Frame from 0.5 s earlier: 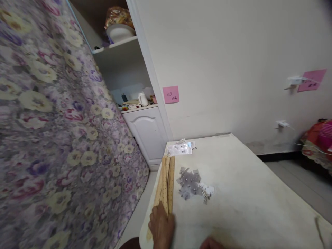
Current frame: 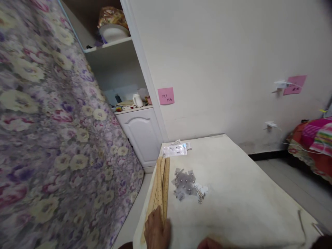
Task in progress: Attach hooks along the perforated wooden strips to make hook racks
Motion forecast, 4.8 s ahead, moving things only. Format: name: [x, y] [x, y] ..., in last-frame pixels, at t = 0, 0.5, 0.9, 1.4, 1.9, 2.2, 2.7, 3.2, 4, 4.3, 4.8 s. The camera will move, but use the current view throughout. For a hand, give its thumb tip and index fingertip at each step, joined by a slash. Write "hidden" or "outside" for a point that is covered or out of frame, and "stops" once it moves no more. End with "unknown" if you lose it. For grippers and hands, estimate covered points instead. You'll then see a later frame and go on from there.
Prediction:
perforated wooden strip: [159, 190] [162, 191] [162, 191] [162, 191] [162, 191] [162, 191] [159, 198] [170, 198] [221, 225] [222, 217] [223, 217]
left hand: [164, 218]/[159, 207] [183, 215]/[188, 228] [170, 181]/[186, 196] [170, 174]/[183, 193] unknown

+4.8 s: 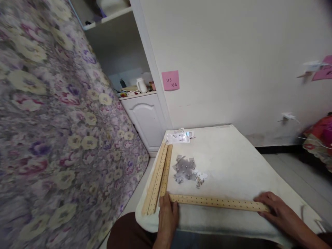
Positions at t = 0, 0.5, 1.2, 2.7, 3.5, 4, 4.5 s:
white adhesive hook: hidden hidden hidden [206, 177] [185, 197] [182, 206] [172, 198]
left hand: [174, 201]/[170, 192] [175, 203]/[173, 193] [173, 201]/[171, 192] [171, 206]/[172, 201] [184, 196]/[186, 205] [180, 204]/[183, 214] [172, 208]/[171, 203]
right hand: [262, 212]/[254, 202] [263, 207]/[254, 197] [260, 205]/[253, 196] [209, 180]/[209, 182] [191, 206]/[189, 205] [184, 202]/[184, 200] [175, 194]/[174, 193]

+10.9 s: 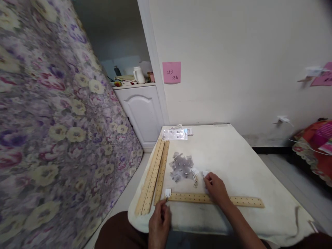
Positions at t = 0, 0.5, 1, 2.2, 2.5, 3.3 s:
white adhesive hook: [204, 177] [187, 193] [186, 202] [189, 202] [183, 195] [180, 196]
left hand: [168, 209]/[166, 202] [182, 196]/[182, 192] [185, 201]/[186, 201] [189, 203]/[189, 210] [182, 206]/[183, 213] [179, 210]/[180, 205]
right hand: [206, 178]/[207, 183] [196, 201]/[195, 201] [195, 200]/[192, 198] [189, 199]/[191, 199] [186, 191]/[186, 192] [184, 190]/[183, 191]

